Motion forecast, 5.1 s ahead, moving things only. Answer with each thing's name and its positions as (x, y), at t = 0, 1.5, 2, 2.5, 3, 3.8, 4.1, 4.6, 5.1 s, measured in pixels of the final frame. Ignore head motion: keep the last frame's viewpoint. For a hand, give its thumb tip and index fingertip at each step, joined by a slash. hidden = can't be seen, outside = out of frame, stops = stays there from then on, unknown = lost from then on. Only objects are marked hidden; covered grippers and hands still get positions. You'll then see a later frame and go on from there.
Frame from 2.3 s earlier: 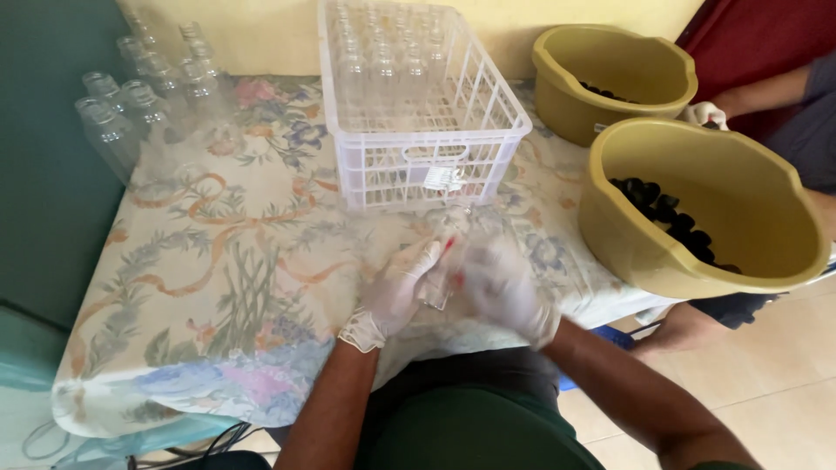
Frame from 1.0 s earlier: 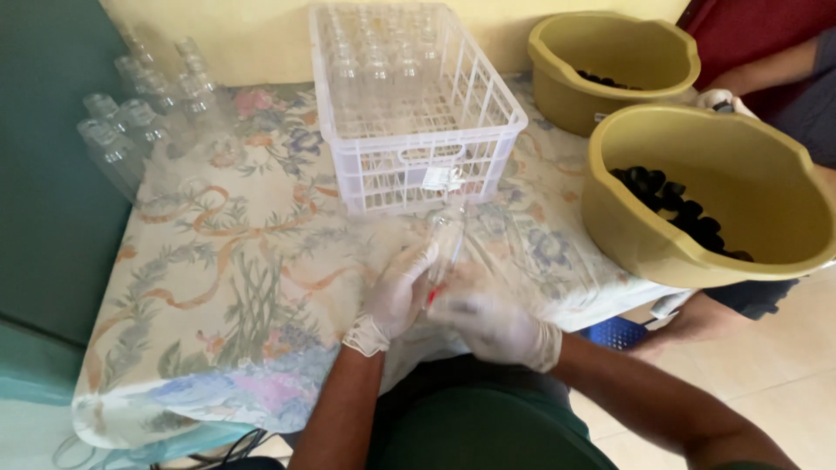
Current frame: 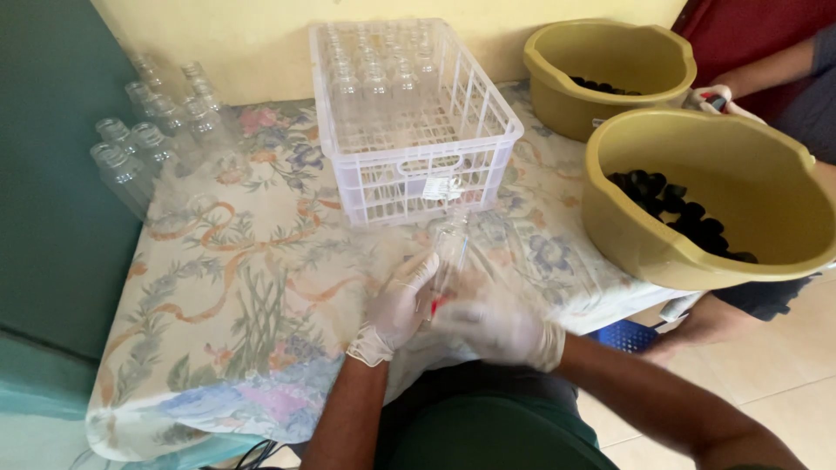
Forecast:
small red cloth: (438, 305) (463, 242) (454, 258) (439, 274) (437, 293) (454, 252) (441, 280) (437, 299) (439, 292)
left hand: (440, 256)/(453, 243) (441, 255)/(451, 248) (431, 250)/(437, 242) (426, 255)/(437, 258) (436, 254)/(451, 244) (432, 259)/(445, 263) (435, 255)/(445, 252) (449, 240)/(451, 233) (441, 249)/(448, 243)
right hand: (466, 315)/(440, 314) (469, 248)/(467, 263) (461, 275)/(457, 282) (446, 301)/(430, 296) (444, 310)/(425, 313) (460, 270)/(450, 270) (457, 303)/(436, 302) (448, 319)/(423, 317) (449, 311)/(425, 301)

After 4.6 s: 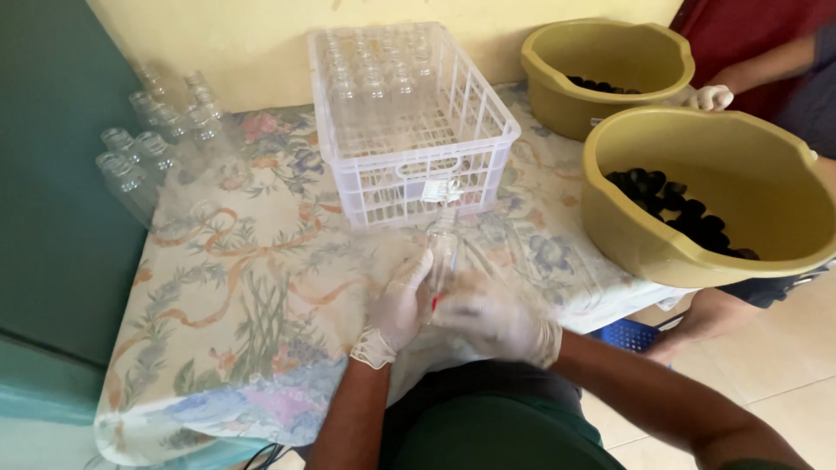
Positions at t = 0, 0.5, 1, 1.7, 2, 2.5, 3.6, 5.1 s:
small red cloth: (438, 302) (439, 294) (438, 284) (437, 270) (451, 240) (444, 251) (435, 305) (446, 253)
left hand: (448, 243)/(450, 235) (441, 252)/(448, 245) (445, 253)/(450, 241) (437, 247)/(444, 240) (420, 249)/(431, 242) (431, 249)/(444, 244) (425, 249)/(439, 249) (420, 253)/(433, 246)
right hand: (449, 321)/(424, 319) (450, 313)/(426, 304) (447, 303)/(423, 307) (446, 295)/(433, 300) (461, 250)/(442, 248) (435, 275)/(431, 287) (450, 328)/(431, 322) (452, 259)/(452, 269)

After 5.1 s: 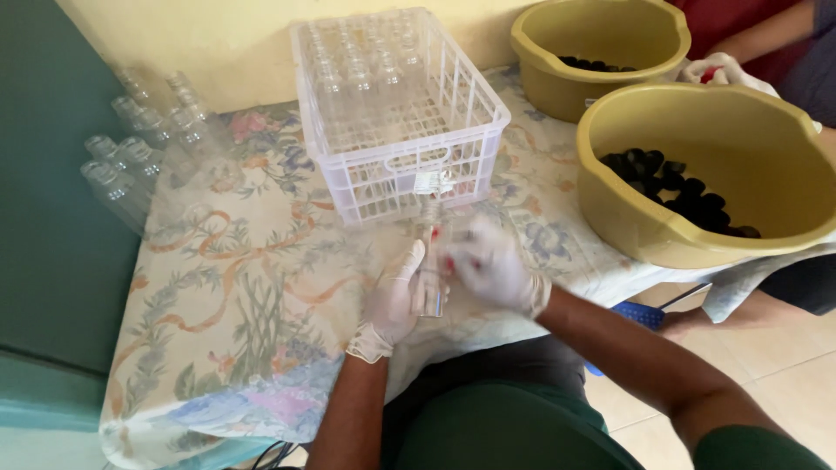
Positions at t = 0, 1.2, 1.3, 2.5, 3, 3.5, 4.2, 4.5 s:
small red cloth: (441, 247) (430, 283) (435, 294) (435, 251) (432, 262) (433, 273) (445, 244) (432, 284)
left hand: (415, 247)/(429, 240) (420, 250)/(432, 239) (429, 249)/(443, 241) (425, 244)/(437, 233) (421, 242)/(430, 230) (425, 239)/(438, 230) (433, 245)/(449, 237) (429, 241)/(440, 235)
right hand: (448, 253)/(448, 263) (442, 298)/(423, 300) (444, 312)/(423, 305) (433, 276)/(428, 281) (441, 284)/(426, 285) (445, 298)/(427, 295) (445, 254)/(436, 263) (437, 309)/(422, 318)

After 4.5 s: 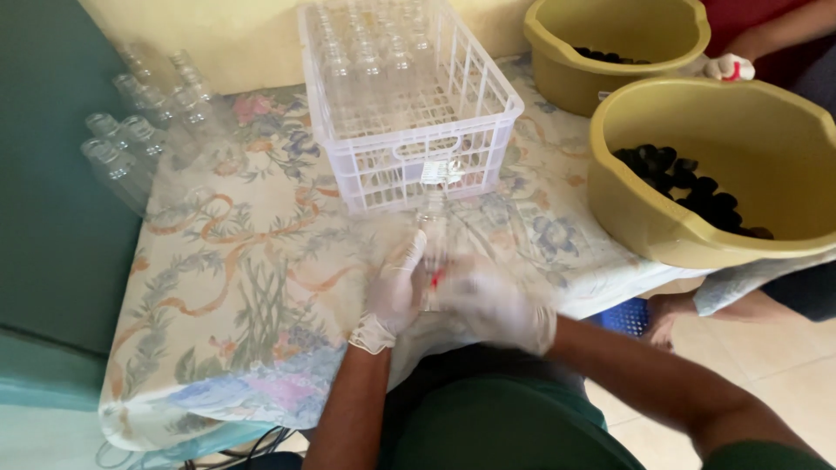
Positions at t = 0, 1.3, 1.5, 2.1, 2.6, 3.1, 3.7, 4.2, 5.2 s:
small red cloth: (438, 278) (452, 228) (436, 292) (438, 274) (437, 255) (440, 245) (456, 228) stops
right hand: (442, 303)/(426, 312) (458, 237)/(446, 236) (450, 310)/(435, 309) (443, 306)/(423, 305) (447, 275)/(436, 280) (449, 266)/(442, 273) (454, 234)/(437, 231) stops

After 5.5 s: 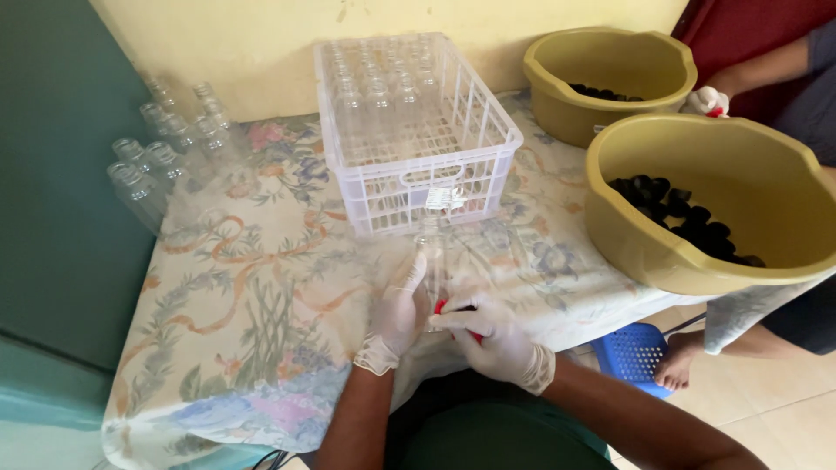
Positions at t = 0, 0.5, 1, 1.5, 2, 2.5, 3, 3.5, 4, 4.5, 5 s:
small red cloth: (455, 319) (454, 320) (452, 314) (450, 312) (448, 308) (448, 299) (453, 294) (451, 294) (448, 283) (450, 272) (452, 260)
left hand: (423, 254)/(423, 246) (435, 250)/(430, 240) (427, 256)/(427, 245) (425, 251)/(431, 235) (423, 261)/(427, 254) (414, 254)/(423, 244) (421, 250)/(419, 248) (423, 258)/(431, 252) (420, 249)/(423, 240) (429, 249)/(439, 239) (428, 255)/(442, 250)
right hand: (443, 324)/(433, 324) (447, 324)/(437, 325) (433, 318)/(432, 315) (432, 316)/(430, 318) (432, 314)/(422, 314) (438, 299)/(432, 302) (439, 291)/(435, 298) (437, 288)/(436, 306) (431, 286)/(423, 283) (439, 276)/(433, 277) (444, 260)/(431, 258)

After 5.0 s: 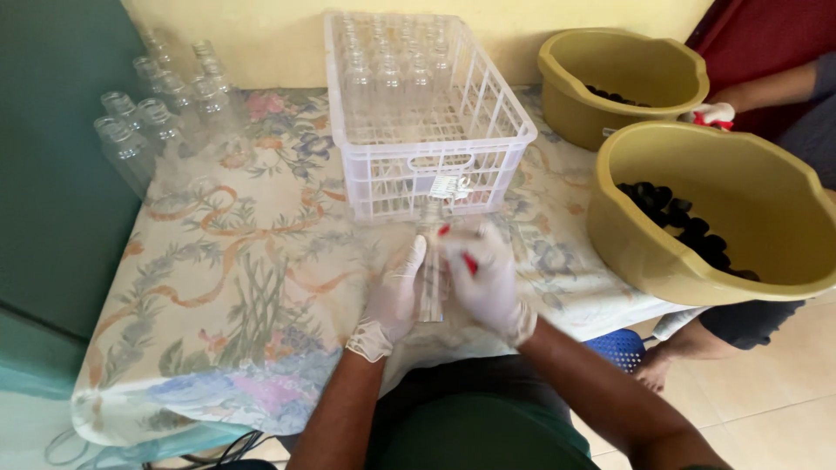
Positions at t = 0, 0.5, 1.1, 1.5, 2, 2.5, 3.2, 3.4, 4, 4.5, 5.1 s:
small red cloth: (458, 249) (457, 242) (459, 249) (460, 244) (462, 243) (462, 252) (455, 253) (453, 317) (455, 284) (458, 278) (461, 242)
left hand: (436, 242)/(448, 238) (433, 243)/(438, 234) (430, 243)/(439, 237) (434, 242)/(444, 233) (441, 254)/(451, 247) (431, 243)/(445, 231) (419, 243)/(425, 241) (425, 239)/(441, 232) (423, 243)/(428, 237) (424, 244)/(430, 236) (436, 246)/(445, 228)
right hand: (450, 249)/(438, 245) (449, 242)/(438, 236) (448, 253)/(438, 255) (451, 245)/(441, 240) (454, 243)/(442, 238) (453, 252)/(443, 248) (445, 253)/(437, 257) (440, 317)/(429, 316) (441, 285)/(432, 286) (445, 278)/(436, 285) (449, 247)/(439, 240)

